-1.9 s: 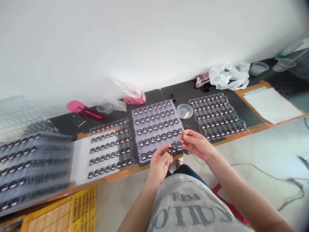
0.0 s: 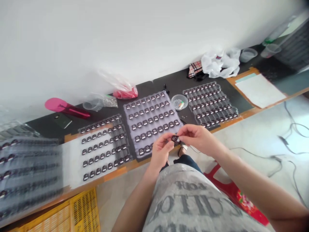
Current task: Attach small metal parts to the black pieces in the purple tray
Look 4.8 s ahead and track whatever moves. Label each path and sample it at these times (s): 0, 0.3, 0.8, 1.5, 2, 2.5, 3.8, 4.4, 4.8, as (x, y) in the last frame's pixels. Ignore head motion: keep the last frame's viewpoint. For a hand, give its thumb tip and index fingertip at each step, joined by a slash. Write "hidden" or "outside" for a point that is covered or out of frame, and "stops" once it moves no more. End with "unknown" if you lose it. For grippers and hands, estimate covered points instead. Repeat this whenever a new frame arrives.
small black plastic piece: (175, 139) (175, 139) (174, 140) (174, 140) (173, 141) (172, 139) (169, 137) (164, 141) (165, 144)
small silver metal strip: (178, 139) (178, 140) (177, 141) (177, 141) (176, 143) (176, 141) (190, 130) hidden hidden
left hand: (174, 143)/(172, 135) (174, 143)/(172, 136) (173, 144)/(171, 137) (172, 143)/(171, 136) (171, 144)/(171, 137) (170, 142)/(170, 136) (165, 139)/(166, 133) (161, 144)/(161, 138) (162, 146)/(162, 140)
right hand: (180, 138)/(179, 137) (180, 140)/(180, 139) (179, 140)/(178, 139) (176, 140)/(178, 139) (176, 141)/(177, 140) (177, 139)/(178, 138) (190, 130)/(191, 129) (188, 132)/(187, 131) (178, 148)/(177, 147)

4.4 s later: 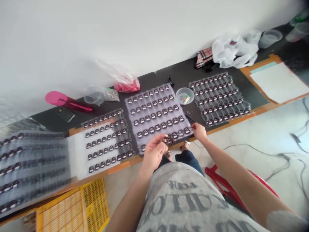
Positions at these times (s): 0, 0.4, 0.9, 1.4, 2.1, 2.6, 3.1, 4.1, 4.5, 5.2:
small black plastic piece: (168, 140) (169, 143) (168, 146) (168, 147) (175, 155) (175, 154) (176, 154) (173, 147) (172, 145) (166, 140)
small silver metal strip: hidden hidden hidden hidden (179, 157) (181, 156) (183, 155) (189, 151) (194, 151) (187, 142)
left hand: (165, 144)/(165, 136) (166, 146)/(166, 138) (165, 148)/(165, 141) (164, 149)/(165, 142) (172, 156)/(174, 149) (174, 158)/(177, 151) (174, 156)/(177, 151) (169, 148)/(173, 146) (168, 146)/(172, 142) (163, 141)/(167, 137)
right hand: (193, 128)/(191, 127) (182, 144)/(180, 144) (178, 143)/(177, 143) (181, 149)/(181, 148) (182, 158)/(180, 157) (181, 157)/(180, 156) (186, 155)/(184, 154) (182, 146)/(176, 148) (184, 147)/(179, 148) (177, 141)/(175, 140)

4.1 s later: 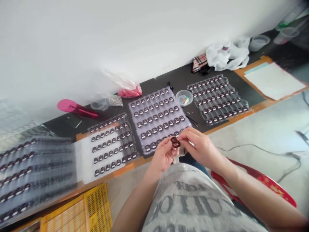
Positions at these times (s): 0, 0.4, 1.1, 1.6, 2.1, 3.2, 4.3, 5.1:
small black plastic piece: (175, 142) (174, 139) (169, 135) (181, 129) (195, 127) (188, 132) (180, 133) (185, 134)
small silver metal strip: (191, 143) (194, 142) (188, 134) (198, 123) hidden hidden hidden hidden
left hand: (172, 143)/(175, 141) (171, 140)/(174, 137) (166, 135)/(170, 132) (178, 129)/(179, 127) (193, 128)/(193, 126) (185, 130)/(188, 132) (183, 132)/(185, 135) (187, 135)/(187, 138)
right hand: (184, 139)/(178, 142) (185, 139)/(181, 141) (179, 134)/(177, 133) (192, 126)/(189, 127) (202, 126)/(199, 128) (192, 129)/(190, 133) (186, 130)/(182, 133) (189, 133)/(187, 135)

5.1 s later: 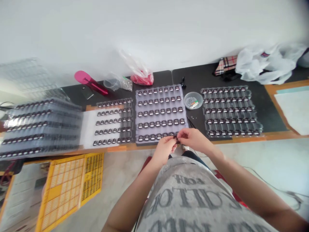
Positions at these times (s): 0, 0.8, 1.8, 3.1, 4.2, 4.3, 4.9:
small black plastic piece: (176, 139) (177, 138) (176, 138) (174, 137) (172, 136) stops
left hand: (178, 141)/(176, 143) (177, 136)/(177, 141) (174, 136)/(177, 140) (171, 135)/(176, 136) (169, 134)/(175, 135) stops
right hand: (181, 139)/(179, 140) (182, 137)/(180, 140) (181, 137)/(179, 140) (192, 134)/(190, 132) (196, 133)/(197, 135) (196, 133)/(198, 134) (196, 129)/(197, 128)

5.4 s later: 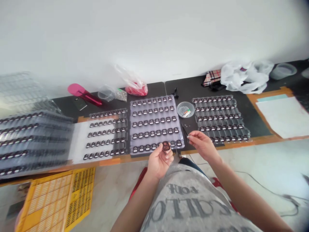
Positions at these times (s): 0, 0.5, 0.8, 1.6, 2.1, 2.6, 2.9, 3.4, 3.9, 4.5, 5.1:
small silver metal strip: (188, 137) (182, 142) (182, 147) (182, 146) (179, 146) (171, 150) (170, 149) (170, 148) (170, 148) (172, 151) (171, 153)
right hand: (190, 137)/(191, 135) (185, 142)/(184, 139) (187, 148)/(189, 146) (186, 150)/(186, 145) (181, 148)/(181, 144) (174, 151)/(172, 149) (174, 150)/(171, 149) (176, 151)/(172, 149) (176, 151)/(172, 148) (178, 155)/(173, 152) (178, 156)/(173, 154)

